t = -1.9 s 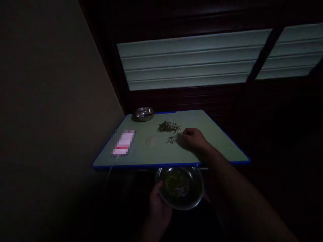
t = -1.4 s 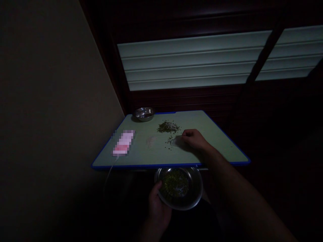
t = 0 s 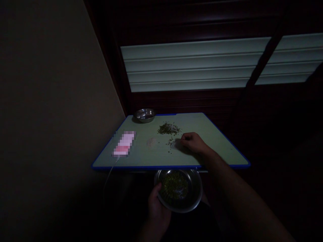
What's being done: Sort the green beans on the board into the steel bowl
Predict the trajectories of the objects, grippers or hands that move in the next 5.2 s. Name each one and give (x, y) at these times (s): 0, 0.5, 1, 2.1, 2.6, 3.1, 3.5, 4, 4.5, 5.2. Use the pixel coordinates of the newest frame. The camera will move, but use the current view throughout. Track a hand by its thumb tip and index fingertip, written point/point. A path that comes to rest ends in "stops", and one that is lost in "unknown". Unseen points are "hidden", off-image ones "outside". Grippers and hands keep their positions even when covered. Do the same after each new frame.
large steel bowl with green beans: (178, 190) (178, 190) (176, 189) (174, 188) (173, 188) (171, 187) (172, 186) (175, 188) stops
clear plastic spoon: (177, 142) (171, 147) (169, 159) (162, 139) (161, 142) (156, 149) (159, 159) (173, 145) (177, 140) (175, 142)
left hand: (161, 182)/(165, 177) (161, 182)/(164, 176) (159, 181)/(164, 175) (157, 181)/(160, 176) (156, 181)/(159, 176) (154, 181)/(156, 174) (155, 180)/(159, 174) (158, 182)/(161, 176) (159, 183)/(161, 178) (159, 182)/(163, 178)
right hand: (180, 142)/(183, 144) (176, 146)/(179, 148) (177, 158)/(178, 158) (168, 138)/(168, 141) (167, 142)/(167, 144) (161, 147)/(163, 150) (166, 157)/(168, 159) (180, 145)/(182, 147) (183, 139)/(184, 142) (181, 142)/(182, 144)

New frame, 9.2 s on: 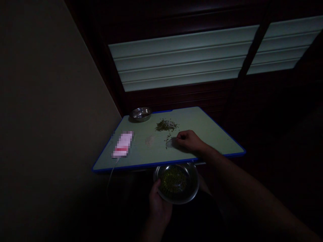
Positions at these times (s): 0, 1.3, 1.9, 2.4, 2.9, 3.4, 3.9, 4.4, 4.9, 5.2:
clear plastic spoon: (171, 142) (166, 157) (173, 130) (166, 137) (165, 141) (169, 143) (170, 140) (167, 140) (168, 144) (167, 144)
right hand: (175, 141)/(178, 143) (173, 156)/(177, 156) (178, 132)/(178, 134) (172, 135)/(172, 136) (171, 137)/(173, 137) (174, 143)/(177, 143) (175, 139)/(179, 140) (171, 139)/(174, 141) (172, 142)/(176, 143) (172, 143)/(176, 143)

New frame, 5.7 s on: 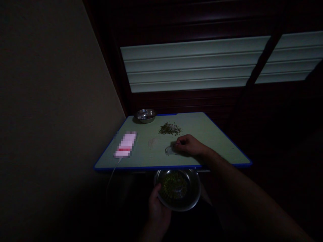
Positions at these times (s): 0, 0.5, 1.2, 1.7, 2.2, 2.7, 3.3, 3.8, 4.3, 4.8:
clear plastic spoon: (170, 149) (173, 145) (169, 146) (169, 147) (170, 146) (169, 147) (164, 154) (165, 161) (179, 139) (181, 142)
right hand: (175, 148)/(179, 149) (176, 144)/(181, 146) (174, 145)/(179, 147) (174, 147)/(179, 148) (174, 145)/(178, 147) (173, 147)/(178, 148) (169, 153)/(173, 154) (172, 161)/(176, 162) (184, 136)/(185, 139) (187, 141)/(188, 143)

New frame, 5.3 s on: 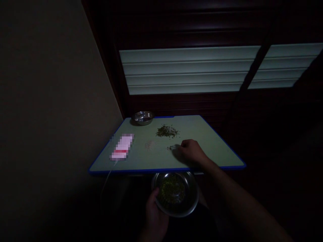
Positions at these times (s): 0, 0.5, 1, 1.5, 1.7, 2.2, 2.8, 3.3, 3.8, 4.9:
clear plastic spoon: (175, 147) (169, 143) (172, 143) (168, 149) (167, 149) (158, 149) (164, 145) (163, 148) (163, 148) (162, 157)
right hand: (179, 147)/(180, 152) (176, 144)/(177, 147) (177, 142)/(181, 145) (171, 150)/(172, 154) (168, 151)/(171, 156) (160, 149)/(162, 154) (171, 147)/(170, 147) (171, 147)/(170, 149) (171, 148)/(171, 150) (172, 154)/(170, 157)

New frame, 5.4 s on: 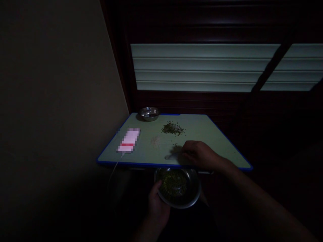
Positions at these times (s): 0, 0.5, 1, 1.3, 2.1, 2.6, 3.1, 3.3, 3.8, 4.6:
clear plastic spoon: (171, 155) (183, 144) (179, 151) (175, 158) (181, 146) (182, 143) (181, 143) (181, 144) (180, 141) (179, 144)
right hand: (184, 154)/(181, 156) (190, 145)/(189, 147) (187, 151)/(186, 153) (183, 158)/(184, 161) (186, 146)/(186, 151) (189, 144)/(190, 148) (188, 144)/(188, 148) (187, 144)/(188, 148) stops

